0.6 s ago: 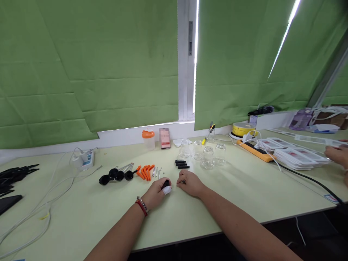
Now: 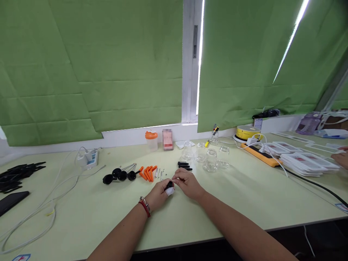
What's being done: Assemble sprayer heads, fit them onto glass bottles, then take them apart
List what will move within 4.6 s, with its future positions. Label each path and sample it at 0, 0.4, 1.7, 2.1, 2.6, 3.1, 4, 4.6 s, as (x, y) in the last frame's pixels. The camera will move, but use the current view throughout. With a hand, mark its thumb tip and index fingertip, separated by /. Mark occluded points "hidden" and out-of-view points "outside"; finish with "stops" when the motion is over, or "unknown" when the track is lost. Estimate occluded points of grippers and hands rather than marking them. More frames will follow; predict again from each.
small metal spring: (174, 180) (173, 181) (188, 186) (185, 182) (174, 177) (171, 179) hidden hidden
right hand: (174, 180)/(172, 182) (172, 182)/(170, 183) (185, 175)/(184, 176) (186, 184)/(185, 185) (174, 170)/(173, 171) (173, 174)/(169, 175) (173, 181)/(170, 183) (173, 183)/(169, 187)

